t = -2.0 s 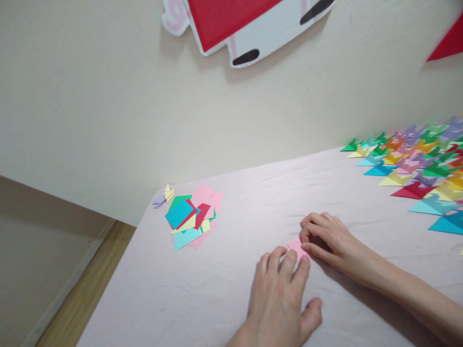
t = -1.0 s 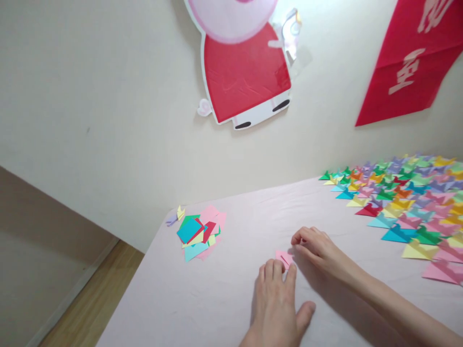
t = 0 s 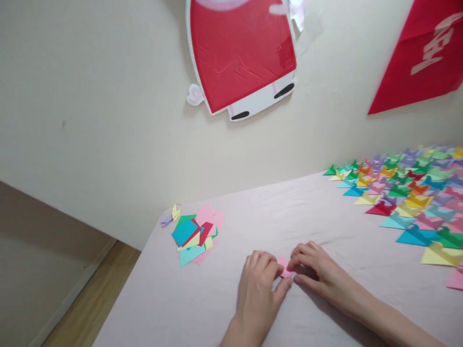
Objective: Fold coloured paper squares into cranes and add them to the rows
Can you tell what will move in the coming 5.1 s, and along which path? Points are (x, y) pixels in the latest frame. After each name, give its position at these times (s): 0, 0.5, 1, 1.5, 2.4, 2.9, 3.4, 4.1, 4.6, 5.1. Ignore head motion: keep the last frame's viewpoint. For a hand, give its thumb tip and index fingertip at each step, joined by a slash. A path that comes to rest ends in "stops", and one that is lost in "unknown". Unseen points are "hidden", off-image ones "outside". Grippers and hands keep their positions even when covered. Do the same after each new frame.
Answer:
left hand: (287, 279)/(285, 277) (283, 273)/(287, 277) (274, 266)/(280, 271) (273, 268)/(279, 271) (276, 267)/(280, 266) (275, 268)/(280, 266) (276, 268)/(283, 265) (270, 281)/(283, 267) (273, 269)/(279, 271) (272, 271)/(279, 273)
right hand: (294, 274)/(290, 275) (289, 266)/(291, 275) (290, 262)/(292, 272) (290, 263)/(291, 270) (288, 265)/(288, 268) (289, 263)/(289, 268) (291, 263)/(288, 266) (297, 261)/(286, 266) stops

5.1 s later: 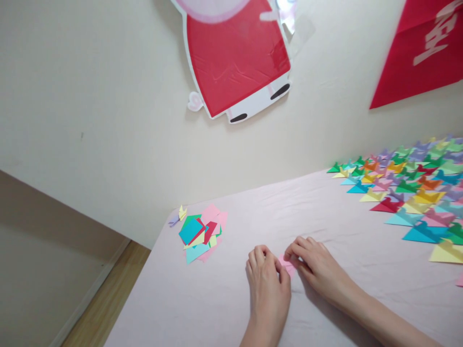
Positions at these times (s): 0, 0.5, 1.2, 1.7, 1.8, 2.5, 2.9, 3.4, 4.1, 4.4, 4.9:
small folded pink paper: (287, 266) (282, 265) (283, 267) (284, 269) (285, 267) (286, 255) (291, 248) (292, 257) (302, 256) (298, 255) (297, 256)
left hand: (274, 267)/(281, 269) (275, 271)/(281, 268) (277, 275)/(282, 267) (275, 279)/(280, 268) (275, 282)/(279, 266) (281, 262)/(284, 253) (278, 252)/(285, 251) (286, 280)/(295, 269) (303, 292)/(303, 262) (301, 290)/(302, 255) (303, 290)/(303, 264)
right hand: (298, 259)/(287, 262) (292, 263)/(286, 268) (291, 266)/(286, 267) (294, 268)/(286, 265) (301, 266)/(290, 261) (291, 256)/(291, 259) (300, 252)/(297, 257) (297, 252)/(290, 254) (313, 257)/(300, 257) (308, 260)/(301, 261) (308, 259)/(305, 263)

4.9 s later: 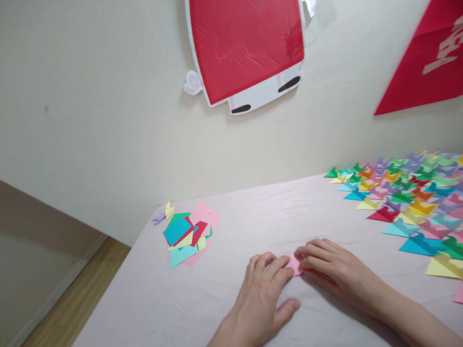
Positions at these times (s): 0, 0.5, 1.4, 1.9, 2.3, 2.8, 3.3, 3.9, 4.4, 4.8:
left hand: (300, 303)/(300, 273) (299, 302)/(298, 281) (301, 303)/(299, 273) (307, 305)/(298, 276) (318, 314)/(301, 271) (315, 312)/(294, 277) (312, 308)/(291, 274) (281, 277)/(303, 271) (291, 280)/(289, 270) (291, 279)/(291, 270)
right hand: (305, 268)/(301, 272) (295, 257)/(301, 268) (297, 257)/(301, 266) (296, 256)/(300, 264) (298, 257)/(298, 259) (307, 258)/(296, 253) (305, 258)/(297, 254) (309, 255)/(305, 263) (298, 264)/(293, 267) (298, 260)/(294, 268)

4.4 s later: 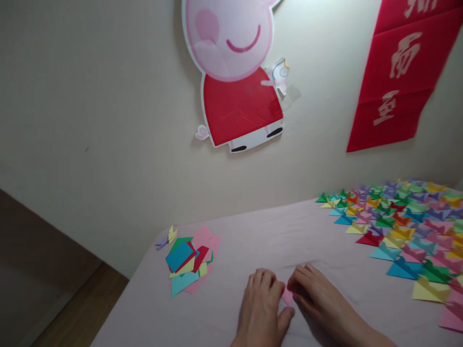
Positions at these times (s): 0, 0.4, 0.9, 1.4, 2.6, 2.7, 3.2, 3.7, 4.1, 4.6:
left hand: (291, 310)/(288, 297) (291, 308)/(289, 297) (289, 296)/(290, 300) (284, 294)/(286, 297) (281, 288)/(282, 292) (280, 288)/(282, 292) (281, 289)/(282, 292) (280, 288)/(282, 292) (280, 288)/(282, 291) (280, 290)/(285, 287)
right hand: (297, 292)/(292, 295) (296, 287)/(293, 296) (300, 299)/(293, 296) (292, 289)/(294, 296) (292, 283)/(294, 291) (293, 283)/(293, 291) (293, 285)/(291, 291) (300, 287)/(295, 297) (308, 295)/(296, 302) (309, 299)/(292, 297)

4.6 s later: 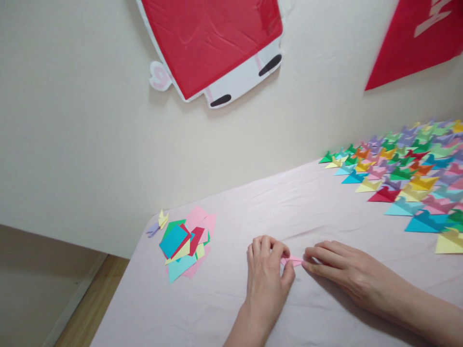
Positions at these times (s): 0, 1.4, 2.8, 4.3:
small folded pink paper: (292, 261) (289, 260) (289, 263) (281, 248)
left hand: (284, 262)/(289, 259) (281, 267)/(287, 266) (280, 265)/(288, 261) (279, 253)/(283, 252)
right hand: (319, 271)/(299, 269) (315, 279)/(291, 271) (313, 280)/(291, 274) (285, 251)/(290, 257)

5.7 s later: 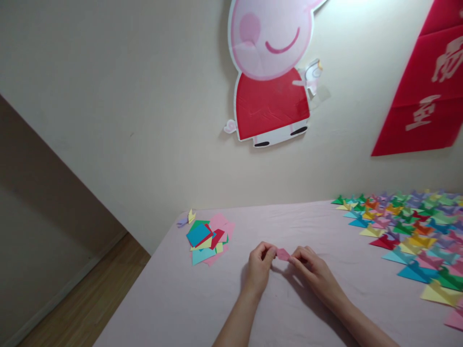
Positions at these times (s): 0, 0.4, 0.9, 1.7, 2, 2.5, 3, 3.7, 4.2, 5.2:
small folded pink paper: (283, 254) (288, 262) (288, 262) (291, 258) (290, 261) (288, 268) (287, 269) (291, 268) (292, 265) (288, 266)
left hand: (277, 248)/(278, 255) (284, 256)/(282, 262) (286, 260)/(286, 261) (287, 263)/(288, 266) (283, 259)/(283, 264) (281, 262)/(284, 261) (278, 268)/(292, 267) (285, 266)/(292, 269) (287, 259)/(288, 264) (289, 257)/(287, 259)
right hand: (289, 255)/(294, 269) (289, 257)/(289, 264) (289, 259)/(289, 267) (289, 256)/(293, 264) (292, 257)/(295, 265) (293, 260)/(293, 263) (295, 268)/(294, 275) (298, 265)/(295, 270) (297, 259)/(296, 266) (291, 260)/(290, 261)

